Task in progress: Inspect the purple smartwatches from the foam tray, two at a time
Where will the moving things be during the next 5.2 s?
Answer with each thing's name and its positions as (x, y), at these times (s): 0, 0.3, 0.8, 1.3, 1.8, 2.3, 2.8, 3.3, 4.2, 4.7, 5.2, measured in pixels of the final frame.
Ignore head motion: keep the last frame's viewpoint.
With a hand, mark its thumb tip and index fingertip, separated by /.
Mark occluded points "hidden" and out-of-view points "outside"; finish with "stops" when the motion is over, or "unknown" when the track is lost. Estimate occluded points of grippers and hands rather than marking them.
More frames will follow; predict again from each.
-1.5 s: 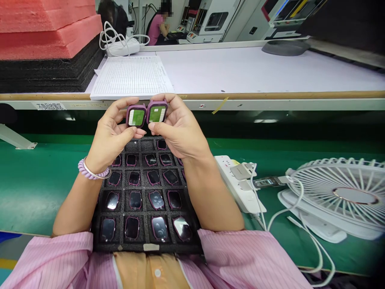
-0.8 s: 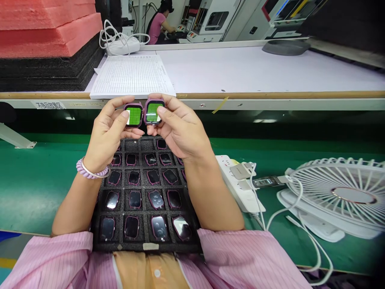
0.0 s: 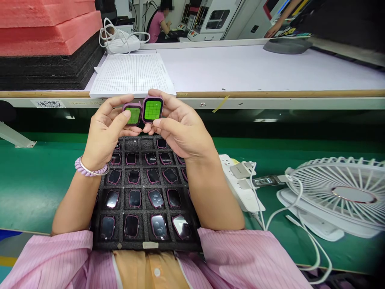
purple smartwatch: (132, 114) (131, 115) (129, 115) (129, 117) (123, 112) (122, 113) (122, 113) (128, 115) (132, 143) stops
purple smartwatch: (153, 109) (152, 111) (155, 113) (156, 115) (153, 105) (153, 106) (151, 107) (165, 102) hidden (160, 194) (155, 185)
left hand: (133, 112)/(133, 99) (126, 108)/(132, 99) (125, 111)/(130, 99) (130, 111)/(130, 103) (135, 123)/(124, 99) (134, 123)/(123, 99) (133, 123)/(124, 99) (134, 128)/(127, 103) (136, 148)/(134, 136) unknown
right hand: (150, 123)/(144, 92) (149, 115)/(144, 94) (149, 108)/(145, 101) (152, 104)/(149, 104) (155, 105)/(148, 85) (157, 105)/(150, 80) (156, 108)/(145, 88) (165, 101)/(156, 80) unknown

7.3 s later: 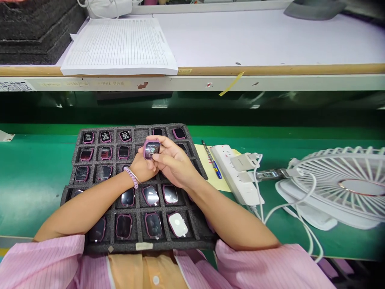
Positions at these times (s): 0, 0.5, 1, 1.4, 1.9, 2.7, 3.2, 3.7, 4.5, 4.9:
purple smartwatch: (152, 149) (154, 146) (154, 142) (160, 139) (161, 141) (166, 141) stops
left hand: (157, 162)/(155, 169) (161, 162)/(156, 166) (155, 147)/(157, 145) (157, 150)/(156, 129) (159, 155)/(160, 128) (163, 154)/(164, 128) (165, 158)/(162, 130) stops
right hand: (152, 157)/(148, 140) (154, 153)/(150, 136) (161, 145)/(153, 129) (166, 139)/(155, 124) (169, 143)/(159, 128) (179, 141)/(163, 127) (177, 143)/(163, 128) stops

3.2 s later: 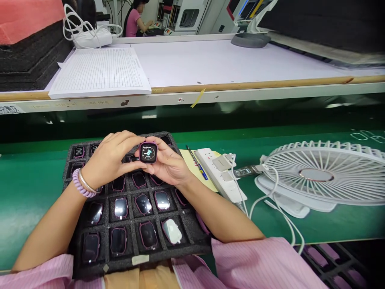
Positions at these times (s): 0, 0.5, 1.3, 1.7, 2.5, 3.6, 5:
purple smartwatch: (148, 153) (148, 152) (148, 153) (148, 152) (140, 150) (142, 150) (148, 153)
left hand: (148, 167)/(145, 142) (149, 167)/(144, 143) (149, 166)/(145, 142) (149, 167)/(146, 142) (137, 158)/(136, 142) (137, 156)/(145, 139) (141, 160)/(152, 142)
right hand: (156, 153)/(145, 140) (154, 153)/(143, 141) (155, 153)/(143, 140) (156, 153)/(143, 140) (145, 151)/(139, 140) (149, 151)/(142, 140) (156, 153)/(147, 144)

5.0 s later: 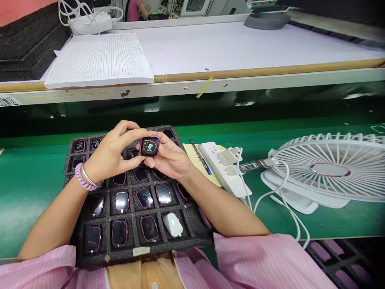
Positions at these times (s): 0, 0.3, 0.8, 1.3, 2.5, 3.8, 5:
purple smartwatch: (149, 146) (149, 146) (149, 146) (149, 146) (142, 142) (145, 145) (145, 146)
left hand: (142, 153)/(153, 134) (142, 153)/(153, 134) (142, 153)/(152, 134) (141, 153)/(152, 135) (136, 147)/(143, 132) (137, 152)/(144, 137) (139, 153)/(144, 137)
right hand: (158, 146)/(148, 136) (155, 146)/(148, 137) (156, 147)/(148, 136) (155, 146)/(148, 136) (152, 142)/(142, 131) (145, 148)/(143, 138) (147, 154)/(144, 137)

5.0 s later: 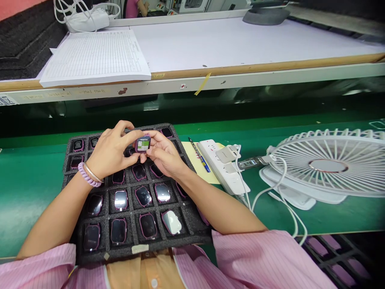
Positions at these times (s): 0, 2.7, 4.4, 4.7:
left hand: (137, 151)/(142, 135) (139, 164)/(132, 152) stops

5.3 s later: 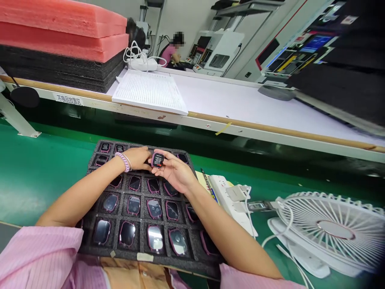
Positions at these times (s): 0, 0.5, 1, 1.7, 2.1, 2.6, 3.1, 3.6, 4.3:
purple smartwatch: (158, 160) (150, 152) hidden hidden (154, 151) stops
purple smartwatch: hidden hidden hidden (147, 154) (133, 162) (133, 165) stops
purple smartwatch: (182, 158) (182, 158) (183, 158) (164, 158) (149, 167) (149, 168) (150, 166) stops
left hand: (149, 169)/(148, 161) (103, 162)/(97, 156) (160, 157)/(155, 152) (154, 161)/(146, 156) (137, 168)/(136, 162) (137, 169)/(136, 160) stops
right hand: (160, 163)/(154, 151) (148, 156)/(147, 145) (181, 156)/(184, 157) (163, 155)/(159, 149) (152, 169)/(145, 159) (152, 170)/(145, 161) (154, 171)/(147, 162) (155, 172)/(149, 163) (156, 173)/(150, 163)

